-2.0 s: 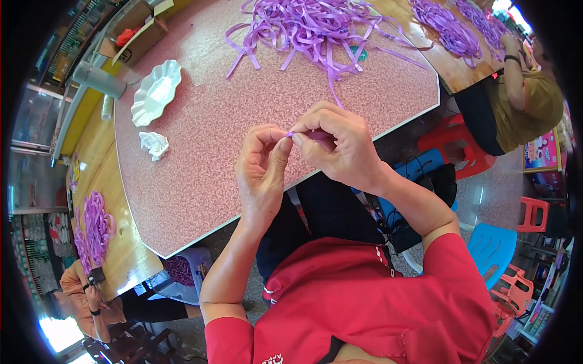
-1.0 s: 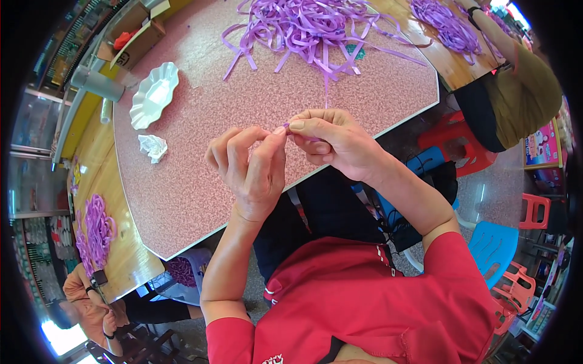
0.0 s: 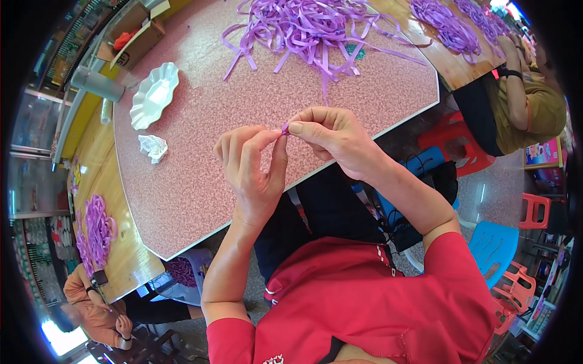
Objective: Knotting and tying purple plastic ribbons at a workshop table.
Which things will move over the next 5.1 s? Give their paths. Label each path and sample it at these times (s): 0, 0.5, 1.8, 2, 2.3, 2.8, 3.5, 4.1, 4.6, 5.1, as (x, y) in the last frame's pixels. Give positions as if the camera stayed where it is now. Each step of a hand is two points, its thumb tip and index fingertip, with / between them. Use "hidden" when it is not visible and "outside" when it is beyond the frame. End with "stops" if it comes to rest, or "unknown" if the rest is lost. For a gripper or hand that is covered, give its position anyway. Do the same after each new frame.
purple ribbon strand: (288, 129) (288, 131) (286, 137) (286, 138) (285, 139) (288, 141) (310, 135) (318, 135) (324, 108) (320, 115)
left hand: (279, 138)/(273, 132) (273, 139)/(270, 133) (276, 145)/(271, 141) (278, 145)/(272, 142) (279, 146)/(273, 143) (280, 146)/(275, 143) (285, 150)/(279, 147) (287, 149)/(280, 135) (285, 174)/(281, 172) (311, 166)/(317, 142)
right hand: (294, 125)/(286, 131) (293, 125)/(286, 130) (296, 137)/(290, 135) (295, 142)/(289, 135) (294, 141)/(289, 137) (297, 143)/(290, 139) (299, 144)/(292, 136) (304, 143)/(303, 139) (303, 159)/(308, 155) (296, 180)/(299, 173)

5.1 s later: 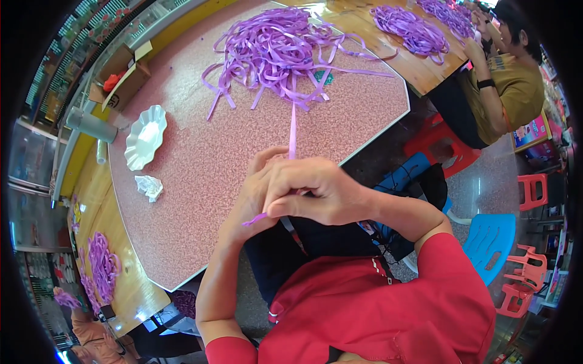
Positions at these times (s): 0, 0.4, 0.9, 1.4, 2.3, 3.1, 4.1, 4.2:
purple ribbon strand: (292, 146) (283, 165) (276, 139) (253, 164) (294, 157) (258, 191) (304, 135) (302, 136)
tangled pile of purple ribbons: (273, 50) (265, 85) (265, 56) (272, 55) (272, 52) (268, 47) (272, 59) (272, 59)
left hand: (293, 192)/(296, 169) (265, 180)/(264, 173) (266, 158)/(265, 151) (251, 186)/(247, 177) (252, 194)/(252, 184) (212, 203)/(210, 194) (221, 191)/(225, 188) (226, 189)/(230, 183)
right hand: (274, 207)/(277, 201) (311, 108)/(307, 110) (294, 49)/(289, 33) (253, 163)/(242, 155) (296, 100)/(288, 74) (285, 45)/(283, 30) (305, 103)/(311, 109) (302, 107)/(307, 112)

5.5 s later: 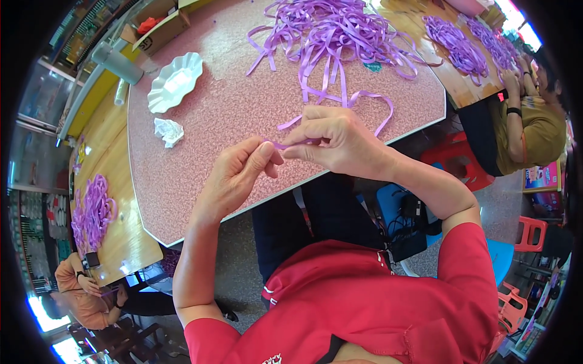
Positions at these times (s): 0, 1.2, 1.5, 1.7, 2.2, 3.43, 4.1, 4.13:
left hand: (270, 145)/(279, 162) (287, 133)/(299, 157) (284, 134)/(295, 146) (291, 134)/(300, 152) (288, 140)/(294, 147) (284, 144)/(285, 144) (288, 144)/(287, 138) (287, 144)/(286, 138)
right hand: (294, 152)/(285, 141) (307, 145)/(300, 136) (307, 141)/(300, 131) (309, 140)/(302, 132) (308, 142)/(298, 132) (302, 126)/(295, 120) (290, 133)/(290, 144) (289, 132)/(290, 144)

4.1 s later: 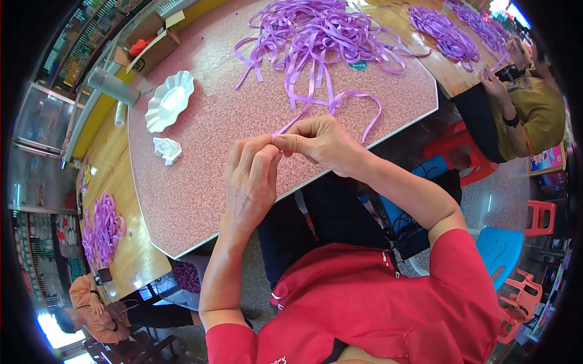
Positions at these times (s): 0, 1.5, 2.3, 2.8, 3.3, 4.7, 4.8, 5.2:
left hand: (276, 153)/(274, 147) (271, 150)/(265, 148) (272, 150)/(264, 147) (274, 147)/(272, 148) (264, 143)/(266, 142) (260, 149)/(255, 146) (256, 147)/(254, 146) (265, 138)/(272, 158)
right hand: (278, 141)/(280, 152) (279, 143)/(278, 141) (278, 132)/(277, 143) (285, 128)/(281, 129) (284, 142)/(279, 143) (274, 149)/(268, 148) (273, 150)/(272, 151) (278, 154)/(277, 146)

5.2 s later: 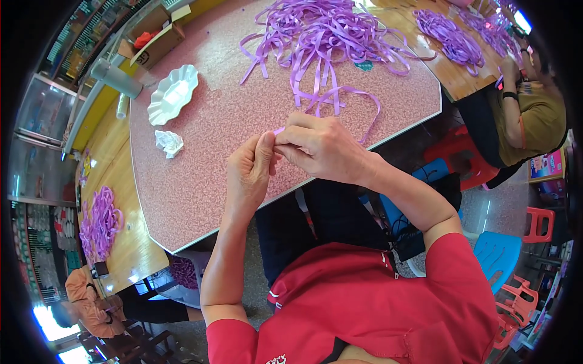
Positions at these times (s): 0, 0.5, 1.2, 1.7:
left hand: (270, 134)/(276, 155) (272, 149)/(275, 148) (272, 150)/(275, 149) (265, 151)/(262, 147)
right hand: (282, 151)/(282, 142) (285, 146)/(279, 139) (293, 138)/(284, 133) (278, 139)/(275, 137)

